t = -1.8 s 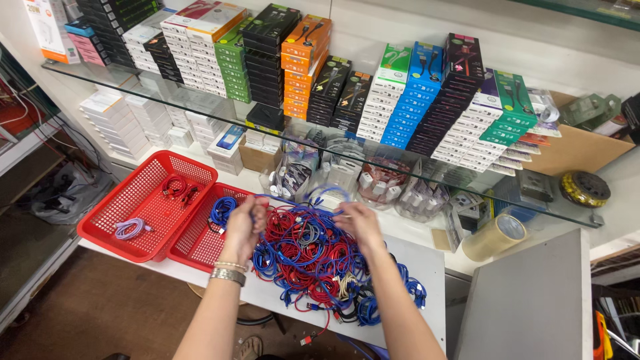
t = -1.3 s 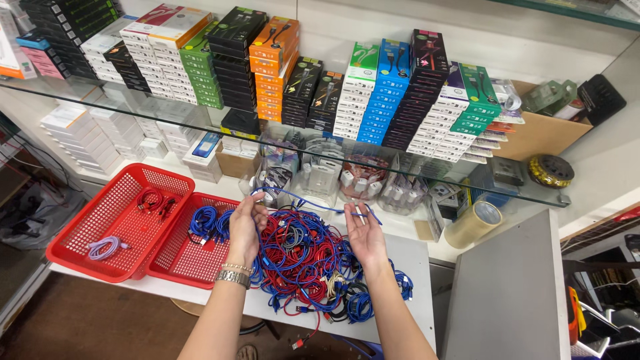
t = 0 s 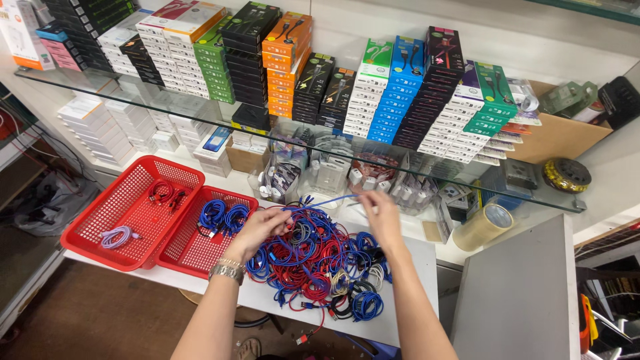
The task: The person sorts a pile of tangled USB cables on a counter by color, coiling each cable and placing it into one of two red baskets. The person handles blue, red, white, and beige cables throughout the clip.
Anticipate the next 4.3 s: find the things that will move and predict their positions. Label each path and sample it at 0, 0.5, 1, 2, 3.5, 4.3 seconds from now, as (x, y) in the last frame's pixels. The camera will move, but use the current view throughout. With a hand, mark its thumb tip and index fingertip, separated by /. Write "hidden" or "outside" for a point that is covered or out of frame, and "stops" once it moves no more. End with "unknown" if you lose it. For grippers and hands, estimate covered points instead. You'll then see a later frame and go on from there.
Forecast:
blue USB cable: (320, 203) (311, 226) (282, 197) (287, 210) (280, 213) (280, 204)
left hand: (289, 214)/(293, 223) (309, 231)/(308, 231) (268, 192)/(274, 200) (281, 187)/(291, 187) (284, 219)/(276, 216) (264, 192)/(274, 194)
right hand: (361, 198)/(359, 197) (323, 218)/(321, 212) (342, 233)/(338, 237) (291, 250)/(284, 258) (354, 225)/(357, 222) (350, 227)/(353, 230)

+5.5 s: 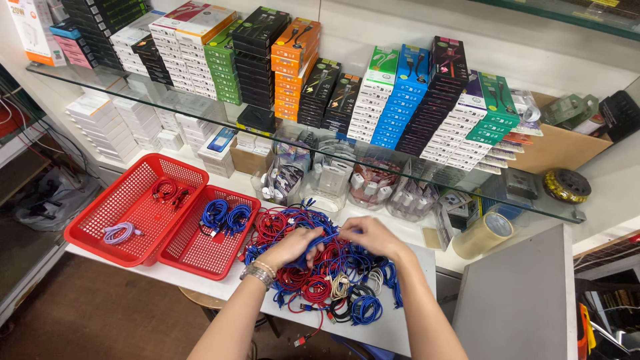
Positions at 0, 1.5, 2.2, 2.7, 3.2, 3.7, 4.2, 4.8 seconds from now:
blue USB cable: (315, 245) (310, 199) (297, 206) (285, 200) (273, 200) (253, 203) (234, 197) (192, 192)
left hand: (320, 231)/(318, 247) (320, 195)/(316, 196) (297, 200)/(302, 203) (281, 206)/(282, 198) (270, 200)/(274, 199) (255, 193)/(257, 194) (224, 194)/(227, 188) (177, 194)/(179, 189)
right hand: (341, 235)/(339, 236) (310, 227)/(309, 224) (306, 203)/(309, 206) (277, 205)/(283, 198) (265, 203)/(271, 193) (268, 196)/(263, 196) (245, 193)/(246, 190) (197, 184)/(197, 179)

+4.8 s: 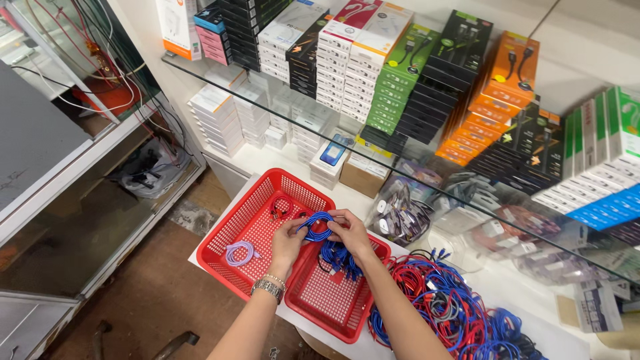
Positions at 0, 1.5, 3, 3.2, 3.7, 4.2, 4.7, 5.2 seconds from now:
blue USB cable: (317, 226) (336, 253) stops
gray USB cable: (470, 344) (470, 344) (504, 341) (508, 344) outside outside outside (515, 352)
left hand: (305, 229)/(306, 221) (419, 288)/(417, 286) (462, 304)/(462, 306) (469, 305)/(467, 314) (503, 328)/(492, 330) (493, 326)/(486, 326) (502, 339)/(498, 319) (484, 327)/(474, 308)
right hand: (329, 223)/(328, 215) (453, 280)/(453, 276) (515, 344)/(512, 327) (510, 331)/(511, 324) (525, 330)/(518, 322) (563, 340)/(546, 329) (529, 344)/(516, 333) (539, 331)/(535, 315)

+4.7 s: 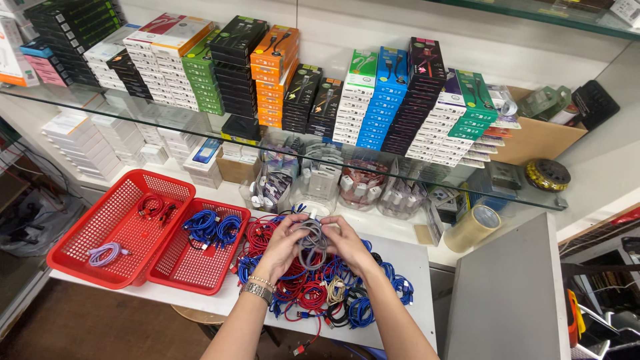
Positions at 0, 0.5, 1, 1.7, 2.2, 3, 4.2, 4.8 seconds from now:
gray USB cable: (312, 243) (311, 234) (306, 224) (292, 227) (295, 220) (296, 221) (308, 223) (297, 222)
left hand: (306, 231)/(307, 220) (299, 230)/(293, 220) (306, 220)/(309, 217) (281, 219)/(285, 216) (283, 222)/(288, 222) (280, 219)/(288, 222) (315, 236)/(310, 222) (286, 214)/(289, 208)
right hand: (327, 228)/(322, 226) (349, 224)/(348, 216) (321, 235)/(319, 229) (385, 203)/(382, 200) (351, 214)/(347, 211) (315, 240)/(311, 239) (320, 221)/(311, 222) (354, 230)/(357, 235)

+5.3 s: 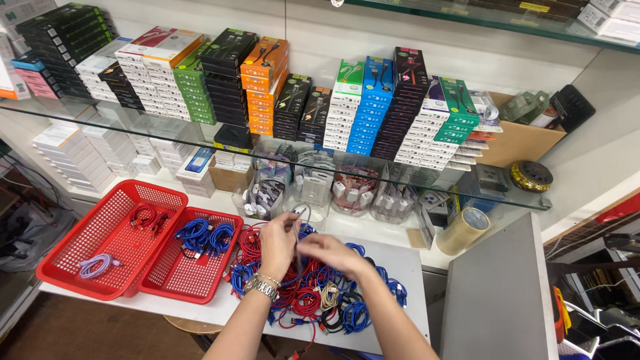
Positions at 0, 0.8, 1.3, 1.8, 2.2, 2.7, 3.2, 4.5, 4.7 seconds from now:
gray USB cable: (299, 228) (303, 246) (315, 224) (310, 227) (321, 231) (304, 224) (314, 213) (295, 243) (273, 234)
left hand: (299, 221)/(296, 217) (299, 213)/(304, 208) (284, 237)/(283, 238) (313, 241)/(306, 244) (301, 236)/(307, 232) (294, 224)/(299, 220) (281, 227)/(280, 221) (290, 222)/(301, 228) (267, 212)/(273, 217)
right hand: (302, 247)/(299, 247) (318, 246)/(314, 248) (368, 200)/(370, 199) (323, 213)/(324, 211) (361, 221)/(366, 222) (319, 232)/(312, 220) (365, 199)/(361, 203) (304, 254)/(299, 244) (315, 268)/(316, 264)

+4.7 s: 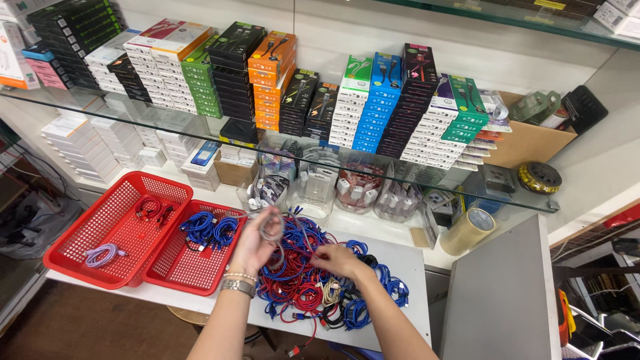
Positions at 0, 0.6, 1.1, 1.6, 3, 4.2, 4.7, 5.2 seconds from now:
gray USB cable: (273, 229) (295, 236) (298, 238) (304, 239) (307, 231) (303, 233) (296, 206) (311, 230)
left hand: (267, 207)/(273, 212) (295, 214)/(298, 229) (297, 215)/(305, 224) (323, 235)/(330, 238) (288, 215)/(298, 218) (297, 227)/(295, 241) (301, 202)/(305, 210) (295, 215)/(307, 218)
right hand: (315, 263)/(316, 259) (324, 210)/(318, 209) (331, 232)/(326, 217) (331, 219)/(333, 218) (332, 224)/(331, 209) (338, 219)/(333, 214) (311, 250)/(304, 255) (352, 220)/(351, 228)

